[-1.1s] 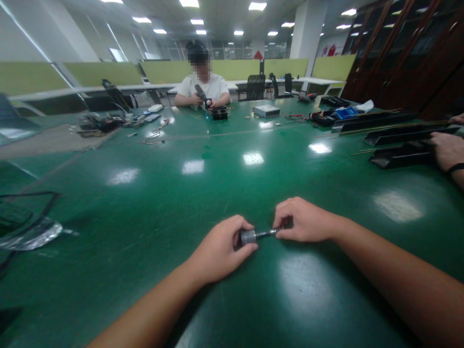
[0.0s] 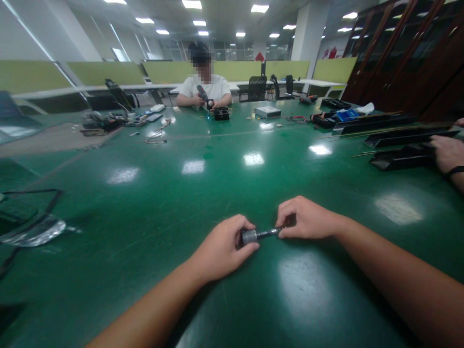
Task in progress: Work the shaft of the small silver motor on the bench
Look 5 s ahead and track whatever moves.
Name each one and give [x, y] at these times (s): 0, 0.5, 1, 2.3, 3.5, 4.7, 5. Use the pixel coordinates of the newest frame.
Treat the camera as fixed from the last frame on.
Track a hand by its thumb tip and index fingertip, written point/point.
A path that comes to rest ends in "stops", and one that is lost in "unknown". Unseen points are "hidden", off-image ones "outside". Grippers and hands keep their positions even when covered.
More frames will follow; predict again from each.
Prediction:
left hand: [256, 245]/[255, 235] [258, 235]/[257, 233] [257, 243]/[256, 235] [257, 245]/[254, 237] [257, 246]/[254, 237] [256, 248]/[254, 238] [257, 239]/[258, 236]
right hand: [281, 237]/[279, 233] [260, 239]/[260, 237] [262, 241]/[260, 237] [269, 240]/[269, 237] [277, 238]/[277, 236] [268, 243]/[268, 240] [262, 242]/[261, 239]

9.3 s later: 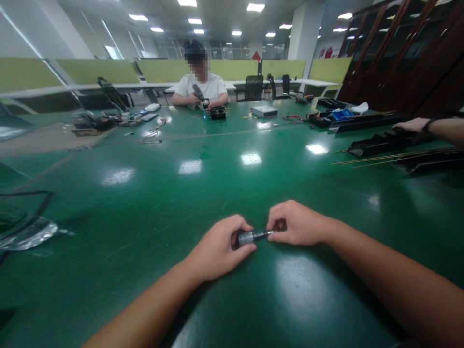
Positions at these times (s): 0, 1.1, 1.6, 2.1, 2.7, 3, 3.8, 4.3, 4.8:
right hand: [269, 240]/[269, 238] [259, 240]/[256, 236] [261, 242]/[258, 238] [262, 241]/[259, 237] [265, 240]/[263, 237] [267, 240]/[266, 237] [271, 239]/[269, 237] stops

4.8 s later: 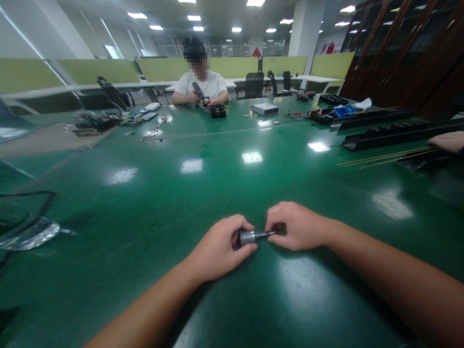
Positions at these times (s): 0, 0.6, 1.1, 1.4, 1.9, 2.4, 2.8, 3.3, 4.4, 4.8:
right hand: [272, 239]/[270, 237] [274, 239]/[273, 237] [281, 235]/[278, 234] [282, 237]/[279, 236] [260, 240]/[257, 238] [262, 242]/[260, 238] [263, 242]/[260, 238] [265, 242]/[263, 239] stops

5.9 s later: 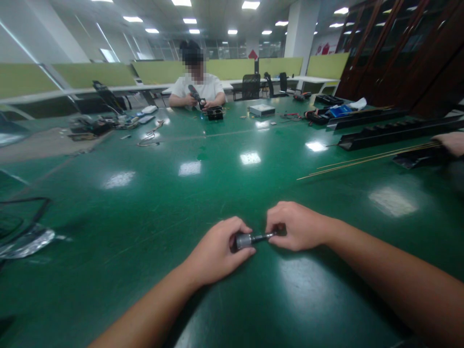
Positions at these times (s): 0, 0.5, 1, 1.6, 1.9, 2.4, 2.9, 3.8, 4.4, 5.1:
left hand: [251, 250]/[250, 239] [251, 250]/[250, 240] [250, 250]/[249, 240] [255, 243]/[254, 234] [255, 240]/[255, 234] [254, 244]/[252, 238] stops
right hand: [273, 240]/[272, 239] [279, 238]/[276, 238] [275, 239]/[274, 237] [256, 241]/[254, 236] [257, 240]/[254, 236] [262, 242]/[257, 238] [267, 240]/[264, 238] [272, 238]/[269, 237] [276, 236]/[272, 235] [278, 235]/[272, 235]

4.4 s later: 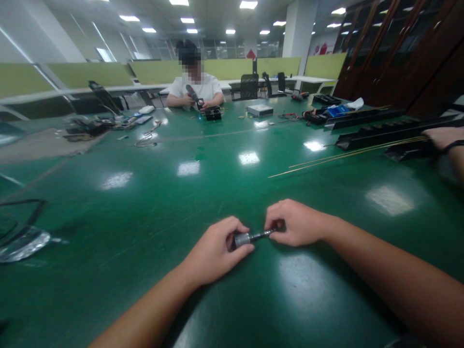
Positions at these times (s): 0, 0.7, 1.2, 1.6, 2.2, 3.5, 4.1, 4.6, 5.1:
right hand: [273, 236]/[269, 235] [275, 235]/[270, 235] [282, 233]/[276, 232] [256, 240]/[253, 238] [257, 242]/[252, 238] [266, 240]/[263, 238] [269, 239]/[266, 239] [271, 238]/[269, 238] [275, 237]/[270, 237]

